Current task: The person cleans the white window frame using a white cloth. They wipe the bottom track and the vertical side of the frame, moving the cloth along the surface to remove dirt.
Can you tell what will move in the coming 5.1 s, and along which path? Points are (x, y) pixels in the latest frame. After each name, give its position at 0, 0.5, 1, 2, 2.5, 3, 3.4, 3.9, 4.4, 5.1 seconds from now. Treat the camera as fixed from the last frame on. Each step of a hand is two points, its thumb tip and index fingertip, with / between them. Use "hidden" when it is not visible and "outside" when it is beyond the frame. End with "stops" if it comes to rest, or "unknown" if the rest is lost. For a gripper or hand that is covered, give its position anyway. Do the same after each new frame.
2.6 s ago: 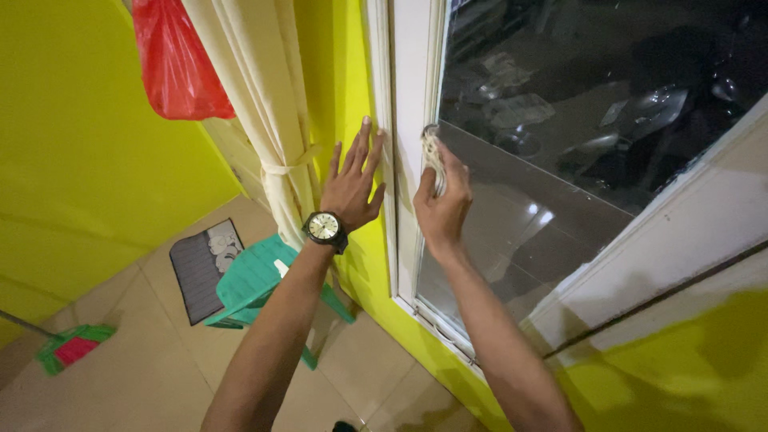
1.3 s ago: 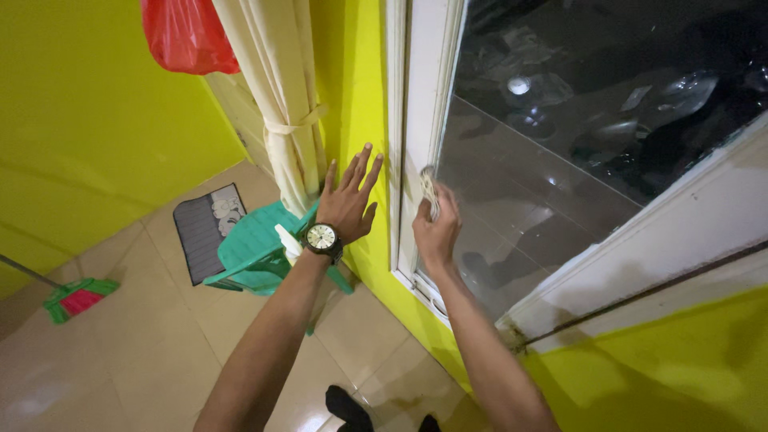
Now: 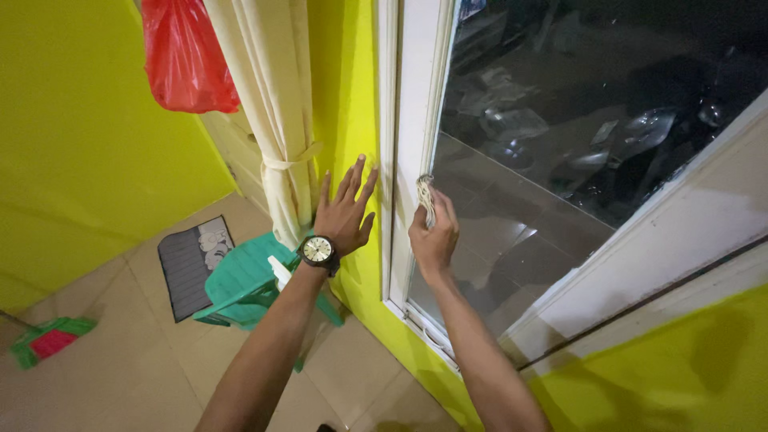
white cloth: (426, 198) (426, 161) (423, 128) (405, 132) (400, 144) (406, 124) (398, 125) (397, 146) (407, 110) (401, 110)
left hand: (369, 217)/(373, 166) (368, 187)/(363, 131) (363, 148)/(355, 86) (361, 108)/(356, 48) stops
right hand: (424, 206)/(430, 185) (423, 170)/(429, 152) (416, 137)/(428, 117) (401, 133)/(414, 115) (395, 147)/(407, 129) (398, 127)/(412, 108) (394, 128)/(403, 106) (393, 153)/(403, 132) (402, 120)/(412, 96) (395, 119)/(403, 94)

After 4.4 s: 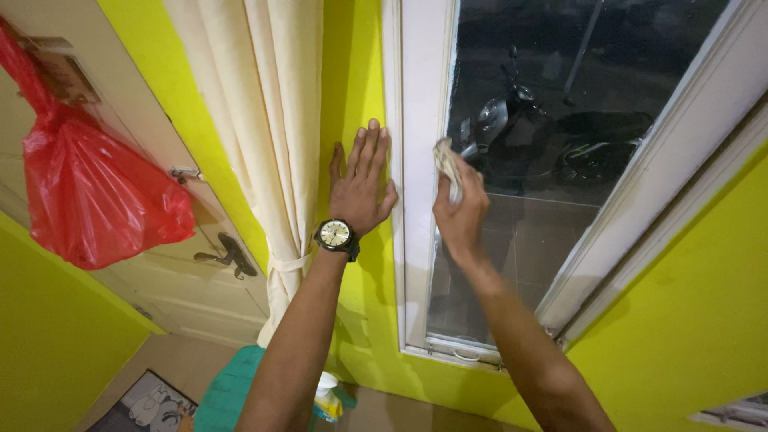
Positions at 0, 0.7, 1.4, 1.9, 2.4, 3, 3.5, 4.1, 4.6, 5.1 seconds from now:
white cloth: (448, 166) (446, 168) (443, 166) (452, 146) (440, 141) (449, 132) (449, 145) (441, 150) (429, 168) (430, 178)
left hand: (390, 184)/(382, 132) (388, 185)/(379, 133) (389, 185)/(381, 132) (387, 187)/(380, 135) (384, 185)/(377, 134) (387, 186)/(379, 136) (388, 184)/(379, 138) (386, 180)/(377, 134) (379, 163)/(365, 109) (378, 165)/(370, 117)
right hand: (443, 176)/(450, 152) (439, 178)/(445, 154) (443, 180)/(442, 153) (457, 168)/(423, 147) (429, 158)/(412, 150) (435, 153)/(424, 144) (440, 165)/(427, 160) (435, 163)/(419, 161) (425, 187)/(406, 176) (426, 199)/(408, 186)

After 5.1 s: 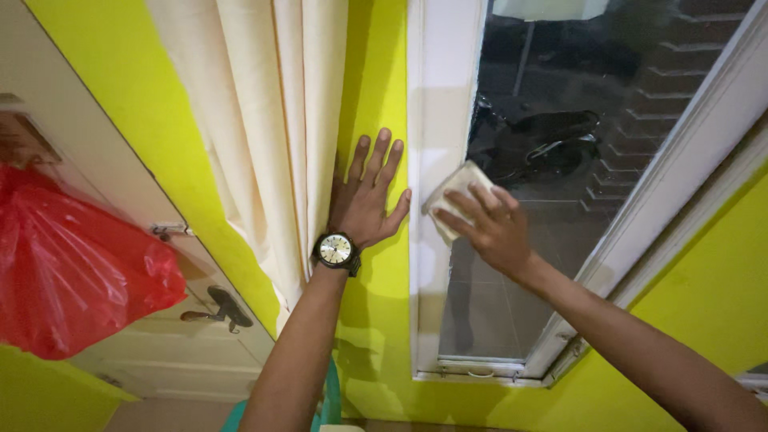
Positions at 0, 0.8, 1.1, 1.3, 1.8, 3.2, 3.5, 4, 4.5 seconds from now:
white cloth: (460, 200) (466, 188) (468, 166) (468, 193) (471, 188) (470, 137) (463, 191) (456, 195) (443, 190)
right hand: (457, 222)/(438, 211) (460, 211)/(444, 199) (454, 192)/(444, 181) (464, 217)/(450, 211) (469, 214)/(460, 208) (465, 166)/(461, 163) (462, 210)/(455, 212) (455, 218)/(452, 215) (451, 213)/(445, 211)

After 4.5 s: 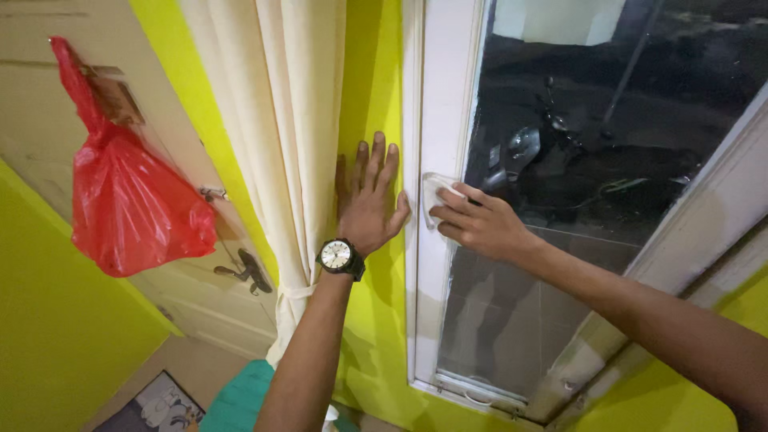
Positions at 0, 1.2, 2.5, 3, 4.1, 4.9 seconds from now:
white cloth: (446, 204) (443, 206) (450, 216) (459, 184) (472, 105) (450, 182)
left hand: (404, 197)/(390, 147) (396, 195)/(382, 149) (402, 199)/(388, 156) (403, 202)/(390, 161) (399, 185)/(391, 140) (398, 176)/(387, 128)
right hand: (450, 228)/(445, 225) (436, 225)/(424, 223) (452, 236)/(434, 225) (456, 201)/(439, 198) (460, 136)/(459, 136) (452, 210)/(438, 202)

